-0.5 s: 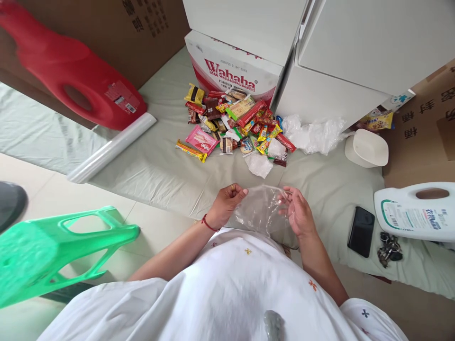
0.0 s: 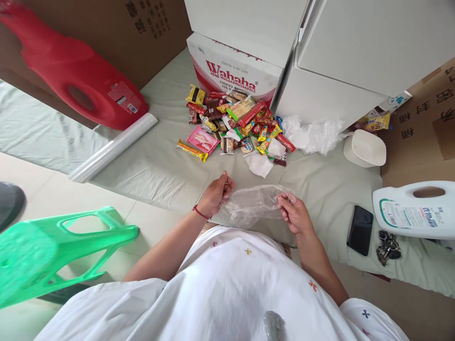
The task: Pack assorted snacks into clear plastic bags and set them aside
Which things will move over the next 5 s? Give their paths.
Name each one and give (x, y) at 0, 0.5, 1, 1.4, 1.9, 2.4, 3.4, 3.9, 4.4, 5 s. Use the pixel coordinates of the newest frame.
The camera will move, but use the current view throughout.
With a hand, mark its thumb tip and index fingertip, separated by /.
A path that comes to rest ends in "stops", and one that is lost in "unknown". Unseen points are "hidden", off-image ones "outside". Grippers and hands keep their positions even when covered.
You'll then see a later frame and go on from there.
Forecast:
clear plastic sheet: (253, 204) (259, 205) (243, 198) (247, 196) (251, 201) (251, 197) stops
folded translucent plastic sheet: (259, 164) (259, 164) (259, 164) (259, 164) (259, 164) (270, 161) (314, 124) (306, 115) stops
left hand: (229, 169)/(232, 187) (240, 195)/(228, 197) (224, 174)/(218, 186) (218, 160)/(216, 164) (229, 209)/(232, 206) (210, 213)/(225, 205) (245, 220)/(256, 214) (232, 188)/(241, 191) (242, 185)/(242, 168) (233, 191)/(234, 173)
right hand: (278, 197)/(278, 199) (300, 185)/(301, 182) (275, 210)/(267, 210) (269, 235)/(262, 235) (275, 179)/(258, 170) (272, 160)/(267, 150) (310, 123)/(319, 120) (289, 171)/(285, 168) (269, 227)/(263, 212) (272, 152)/(270, 148)

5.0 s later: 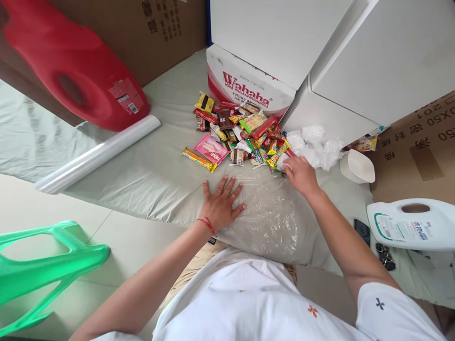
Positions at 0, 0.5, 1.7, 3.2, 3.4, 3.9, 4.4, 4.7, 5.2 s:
long red snack bar: (264, 127) (269, 133) (257, 203) (254, 212) (254, 211) (252, 222) (256, 221) stops
long yellow snack bar: hidden hidden (240, 195) (250, 194) (250, 194) (250, 194) (253, 207) (248, 208) (257, 203)
left hand: (245, 205)/(244, 186) (244, 204)/(242, 186) (242, 206)/(242, 191) (243, 207)/(243, 194) (243, 207)/(244, 191) (243, 208)/(244, 191) (239, 207)/(243, 189) (238, 203)/(245, 188) (234, 199)/(237, 183)
right hand: (285, 166)/(281, 162) (277, 140)/(271, 129) (270, 214)/(263, 201) (264, 216)/(260, 207) (269, 211)/(263, 204) (258, 220)/(256, 201) (258, 215)/(253, 204) (259, 222)/(254, 207) (258, 190)/(257, 176)

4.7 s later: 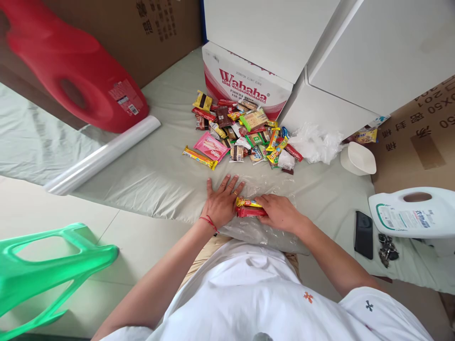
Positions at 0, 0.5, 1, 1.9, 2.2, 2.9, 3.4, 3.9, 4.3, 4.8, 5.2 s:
clear plastic sheet: (262, 214) (265, 211) (265, 211) (274, 216) (276, 219) (275, 218) (270, 210) (256, 206) (254, 206) stops
long red snack bar: (252, 211) (252, 211) (263, 209) (277, 214) (277, 215) (276, 215) (273, 213) (261, 212) (258, 210) (250, 208) (256, 205)
long yellow snack bar: (250, 203) (258, 197) (256, 198) (262, 201) (263, 203) (262, 202) (261, 201) (252, 200) (251, 200) (249, 198) (244, 196)
left hand: (239, 198)/(245, 183) (235, 194)/(237, 179) (238, 199)/(232, 172) (253, 220)/(264, 217) (253, 217)/(263, 219) (252, 217)/(262, 219) (255, 219)/(264, 220) (241, 214)/(238, 211) (236, 205)/(230, 194) (236, 203)/(232, 207) (247, 204)/(251, 209)
right hand: (261, 216)/(255, 202) (259, 185)/(257, 172) (262, 206)/(261, 208) (274, 248)/(270, 236) (280, 234)/(275, 236) (280, 238)/(275, 241) (279, 204)/(274, 206) (268, 192)/(266, 193) (268, 193)/(266, 193) (252, 211)/(245, 205) (252, 205)/(247, 192)

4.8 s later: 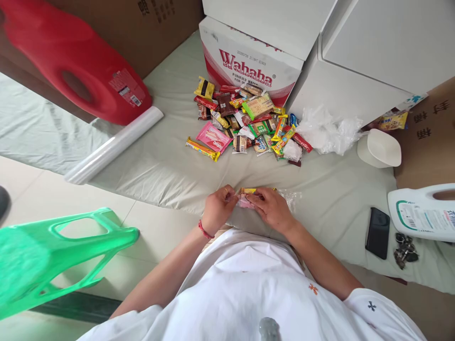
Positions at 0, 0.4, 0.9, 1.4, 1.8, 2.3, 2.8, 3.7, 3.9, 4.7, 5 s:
clear plastic sheet: (255, 199) (255, 197) (264, 201) (253, 198) (257, 196) (256, 194) (254, 192) (254, 200) (263, 203) (350, 167) (384, 153)
long red snack bar: (249, 203) (255, 200) (263, 207) (257, 203) (266, 201) (264, 198) (255, 199) (256, 198) (266, 200) (352, 167) (387, 153)
long yellow snack bar: (252, 190) (247, 189) (256, 190) (249, 189) (256, 189) (256, 187) (254, 184) (252, 209) (260, 210) (347, 167) (381, 151)
left hand: (238, 196)/(235, 200) (250, 197)/(253, 202) (251, 201)/(256, 197) (250, 203)/(256, 196) (250, 202)/(256, 191) (244, 208)/(250, 194) (250, 202)/(260, 188) (256, 187)/(253, 195) (258, 190)/(259, 192) (230, 201)/(234, 202) (230, 205)/(233, 205)
right hand: (255, 204)/(247, 198) (255, 198)/(249, 184) (278, 198)/(280, 199) (262, 188)/(262, 193) (252, 216)/(248, 194) (248, 212)/(243, 189) (259, 210)/(256, 190) (250, 215)/(254, 186) (263, 215)/(267, 193) unknown

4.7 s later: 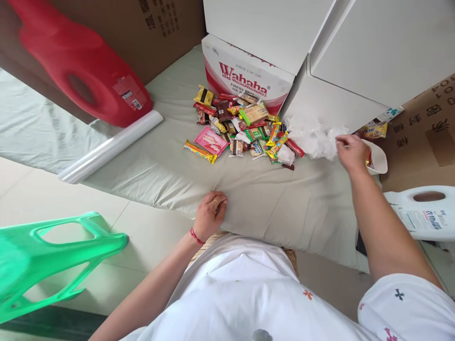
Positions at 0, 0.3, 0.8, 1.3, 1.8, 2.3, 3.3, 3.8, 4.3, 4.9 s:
clear plastic sheet: (335, 167) (364, 155) stops
long red snack bar: (337, 167) (366, 155) stops
long yellow snack bar: (333, 167) (361, 153) stops
clear plastic sheet: hidden hidden (250, 186) (235, 182) (248, 185) (257, 202) (251, 194) (256, 185) (249, 187) (248, 185)
folded translucent plastic sheet: hidden hidden (253, 191) (285, 176) (294, 149) stops
left hand: (225, 202)/(228, 203) (224, 205)/(228, 206) (255, 191)/(251, 191) (235, 187)/(228, 187) (247, 189)/(239, 192) (233, 185)/(239, 192) (234, 181)/(230, 186) (226, 176)/(227, 186) (213, 172)/(205, 171) (275, 201)/(268, 207)

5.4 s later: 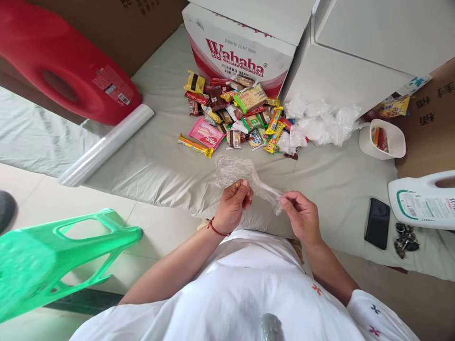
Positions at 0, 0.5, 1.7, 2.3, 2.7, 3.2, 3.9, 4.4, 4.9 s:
clear plastic sheet: (245, 178) (271, 182) (284, 194) (292, 197) (271, 185) (263, 191) (267, 194) (270, 190) (261, 186)
left hand: (251, 182)/(248, 196) (272, 195)/(265, 196) (260, 202)/(263, 201) (274, 202)/(270, 190) (256, 171)/(254, 179) (246, 172)/(244, 176) (270, 169)/(265, 176) (232, 179)/(228, 181) (253, 191)/(256, 180)
right hand: (282, 200)/(280, 203) (276, 196)/(272, 194) (312, 188)/(301, 187) (289, 176)/(288, 176) (292, 182)/(290, 179) (272, 173)/(275, 173) (272, 172)/(271, 174) (295, 153)/(299, 161) (280, 152)/(284, 157)

